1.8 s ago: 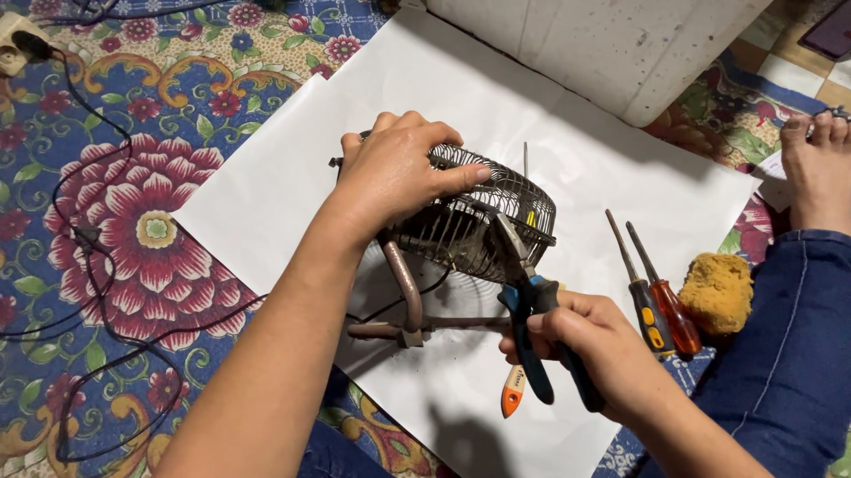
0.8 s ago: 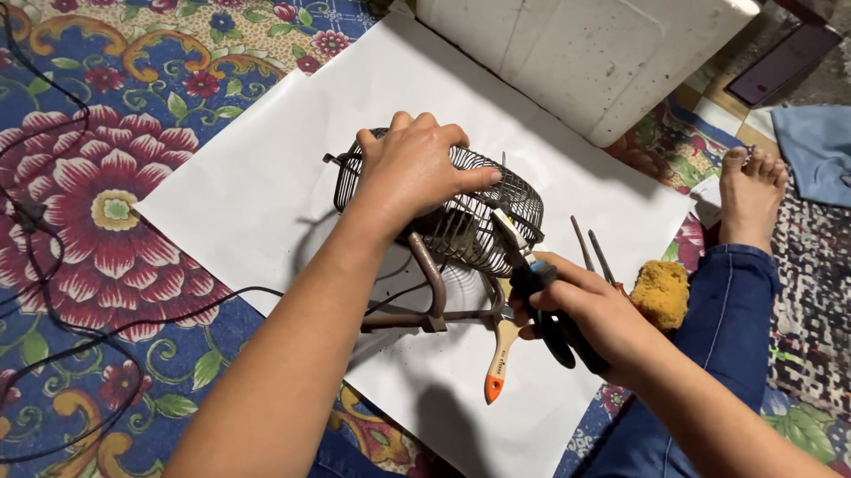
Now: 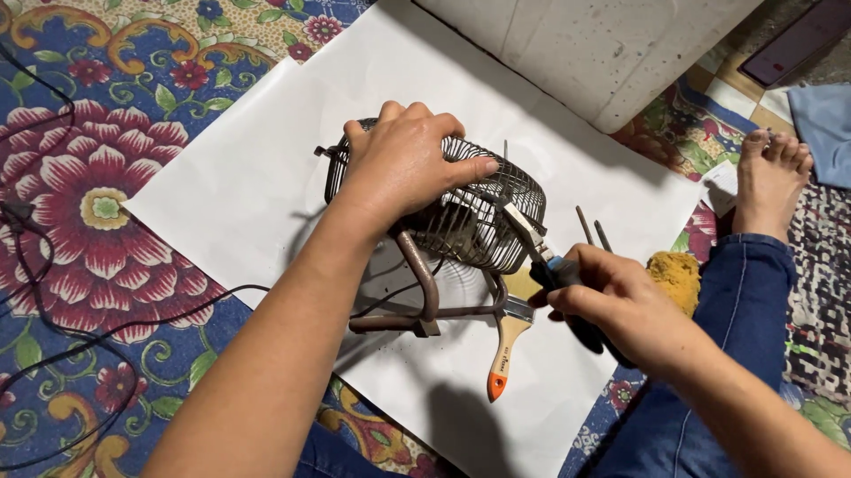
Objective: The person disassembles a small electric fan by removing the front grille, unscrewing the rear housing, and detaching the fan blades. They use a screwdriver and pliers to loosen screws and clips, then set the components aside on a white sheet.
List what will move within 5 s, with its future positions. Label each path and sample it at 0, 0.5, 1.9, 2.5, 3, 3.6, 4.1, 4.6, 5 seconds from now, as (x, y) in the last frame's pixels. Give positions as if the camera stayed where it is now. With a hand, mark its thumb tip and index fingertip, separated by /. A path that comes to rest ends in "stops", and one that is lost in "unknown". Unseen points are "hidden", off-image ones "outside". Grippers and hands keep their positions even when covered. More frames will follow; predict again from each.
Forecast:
small metal fan body with stand: (439, 228) (432, 226) (427, 231) (424, 227) (428, 225) (437, 230) (437, 231) (451, 230) (457, 236)
round wire front grille: (508, 179) (501, 178) (492, 183) (491, 175) (494, 175) (503, 177) (505, 180) (496, 177) (494, 176)
blue-handled pliers: (552, 270) (557, 268) (567, 236) (573, 221) (583, 215) (587, 196) (600, 265) (590, 205) (559, 190)
right hand: (561, 298)/(552, 290) (558, 293)/(554, 291) (583, 258)/(549, 217) (583, 253)/(566, 216) (585, 239)/(578, 207) (581, 207)/(593, 205) (622, 299)/(626, 292) (603, 244)/(624, 229) (570, 219)/(601, 203)

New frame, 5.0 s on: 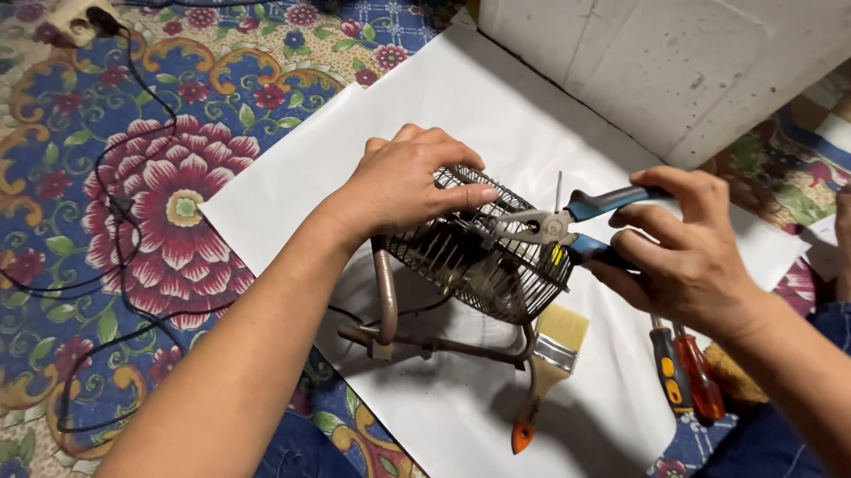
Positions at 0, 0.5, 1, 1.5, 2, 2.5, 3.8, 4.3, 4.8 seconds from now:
round wire front grille: (505, 206) (502, 205) (503, 205) (505, 212) (507, 219) (514, 216) (513, 218) (508, 217) (540, 184)
blue-handled pliers: (578, 228) (568, 216) (566, 229) (553, 235) (564, 241) (539, 203) (615, 388) (628, 413) (628, 413)
left hand: (493, 202)/(476, 177) (488, 205)/(477, 177) (488, 206)/(479, 178) (497, 209)/(480, 177) (504, 206)/(485, 171) (508, 198)/(489, 173) (493, 218)/(481, 158) (491, 204)/(474, 147) (413, 142)/(349, 133)
right hand: (590, 262)/(626, 248) (583, 239)/(618, 224) (580, 251)/(617, 244) (581, 225)/(556, 195) (621, 218)/(621, 216) (590, 148)/(592, 156) (592, 400)/(597, 409) (552, 317)/(596, 238) (612, 213)/(627, 175)

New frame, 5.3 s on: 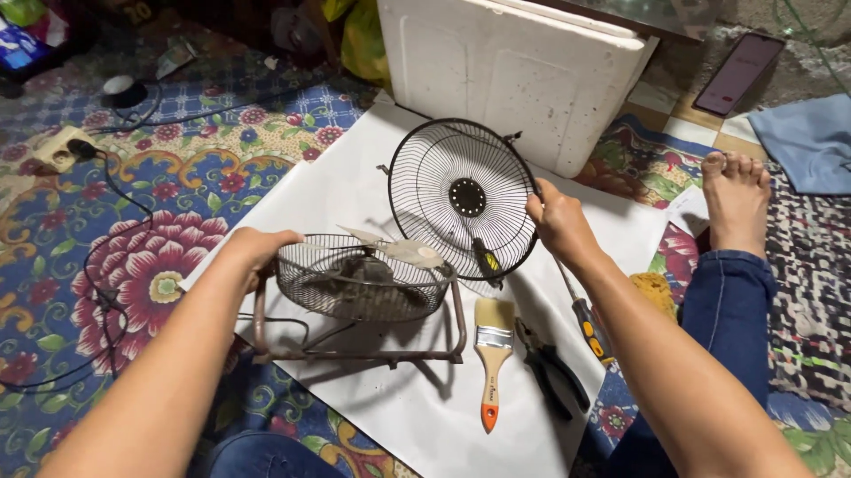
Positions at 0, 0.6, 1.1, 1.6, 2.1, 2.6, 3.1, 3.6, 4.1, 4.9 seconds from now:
small metal fan body with stand: (362, 285) (360, 285) (355, 285) (338, 269) (330, 260) (334, 254) (379, 273) (397, 282) (391, 271) (389, 273)
round wire front grille: (465, 199) (522, 188) (510, 195) (503, 204) (498, 214) stops
small black and yellow screwdriver: (487, 256) (487, 256) (487, 256) (487, 256) (490, 260) (460, 322) (444, 376) (401, 382) stops
left hand: (302, 235)/(288, 251) (281, 255)/(279, 263) (262, 281)/(268, 235) (263, 250)/(262, 197) (261, 239)/(256, 187) (287, 224)/(290, 181) (346, 230)/(360, 190) (355, 243)/(377, 201) (353, 231)/(368, 188) (381, 233)/(382, 190)
right hand: (531, 197)/(533, 180) (608, 204)/(602, 203) (576, 234)/(563, 245) (553, 236)/(540, 244) (481, 280)/(507, 276) (468, 326)/(464, 345) (444, 387)/(441, 407) (458, 346)/(464, 330) (428, 333)/(423, 339) (432, 332)/(422, 332)

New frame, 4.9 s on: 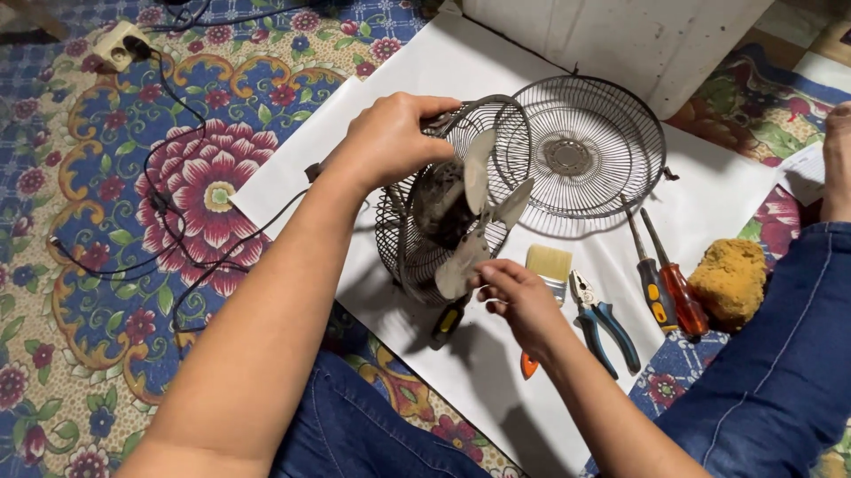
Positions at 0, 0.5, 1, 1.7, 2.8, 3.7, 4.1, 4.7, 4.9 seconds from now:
small metal fan body with stand: (449, 202) (433, 194) (427, 172) (431, 180) (421, 168) (420, 137) (424, 140) (420, 154) (422, 156)
left hand: (446, 155)/(452, 105) (428, 141)/(421, 89) (424, 108)/(402, 88) (426, 96)/(405, 82) (365, 118)/(366, 138) (468, 157)/(389, 121) (459, 153)/(366, 133) (382, 183)/(361, 161) (386, 186)/(383, 179)
right hand: (486, 271)/(474, 270) (539, 270)/(529, 266) (673, 273)/(661, 286) (518, 305)/(522, 301) (547, 303)/(549, 301) (519, 214)/(491, 227) (499, 205)/(478, 212) (491, 206)/(473, 213) (492, 208)/(475, 214)

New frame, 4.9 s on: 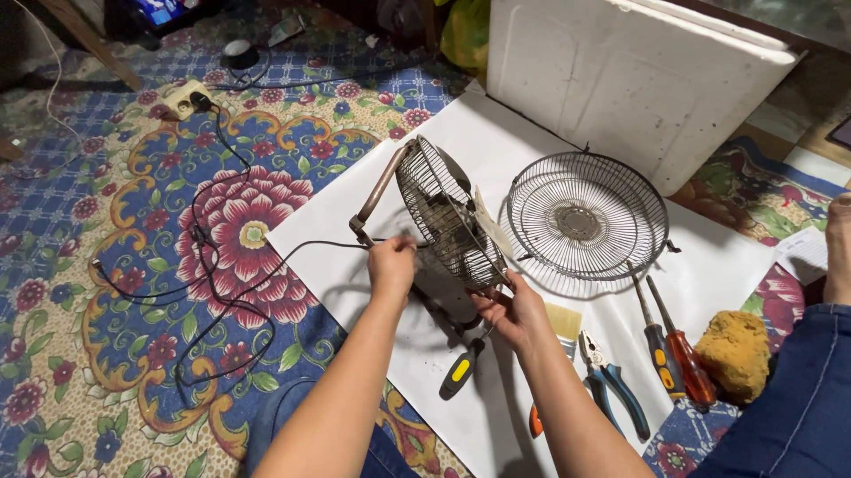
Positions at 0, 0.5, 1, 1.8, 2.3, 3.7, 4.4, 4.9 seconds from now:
small metal fan body with stand: (447, 222) (443, 219) (413, 209) (426, 197) (427, 229) (428, 231) (426, 233) (431, 224)
black and orange screwdriver: (664, 360) (664, 360) (664, 360) (664, 360) (664, 360) (664, 360) (664, 360) (633, 355)
left hand: (413, 245)/(410, 239) (486, 248)/(411, 231) (376, 194)/(344, 189) (327, 194)/(351, 188) (357, 214)/(377, 215) (378, 200)/(384, 204) (392, 232)/(356, 234) (419, 246)/(372, 231)
right hand: (508, 273)/(491, 278) (515, 270)/(496, 275) (516, 276)/(501, 273) (507, 259)/(502, 251) (506, 267)/(507, 267) (483, 345)/(498, 372) (641, 352)/(656, 356) (637, 357)/(648, 362)

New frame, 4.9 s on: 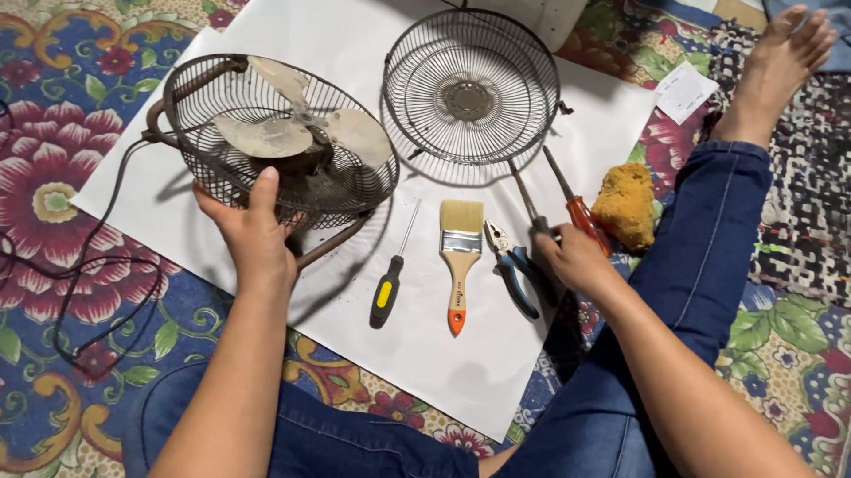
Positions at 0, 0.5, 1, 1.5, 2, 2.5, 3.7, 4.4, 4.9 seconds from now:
small metal fan body with stand: (282, 143) (294, 144) (297, 140) (304, 142) (302, 135) (303, 140) (291, 120) (288, 120) (282, 116)
red-handled screwdriver: (585, 220) (578, 221) (465, 289) (451, 284) (457, 279) (463, 267) (423, 230) (406, 214) (404, 215)
black and orange screwdriver: (543, 239) (561, 238) stops
left hand: (270, 178)/(204, 170) (276, 177)/(199, 166) (274, 169)/(199, 161) (280, 166)/(179, 160) (360, 208)/(352, 203) (359, 190)/(356, 182) (333, 138)/(331, 132) (341, 150)/(338, 142) (339, 150)/(336, 145)
right hand: (547, 236)/(559, 237) (581, 208)/(595, 204) (458, 297)/(447, 282) (446, 303)/(438, 297) (453, 295)/(442, 288) (464, 283)/(442, 284) (450, 255)/(425, 239) (454, 239)/(427, 232) (452, 243)/(435, 227)

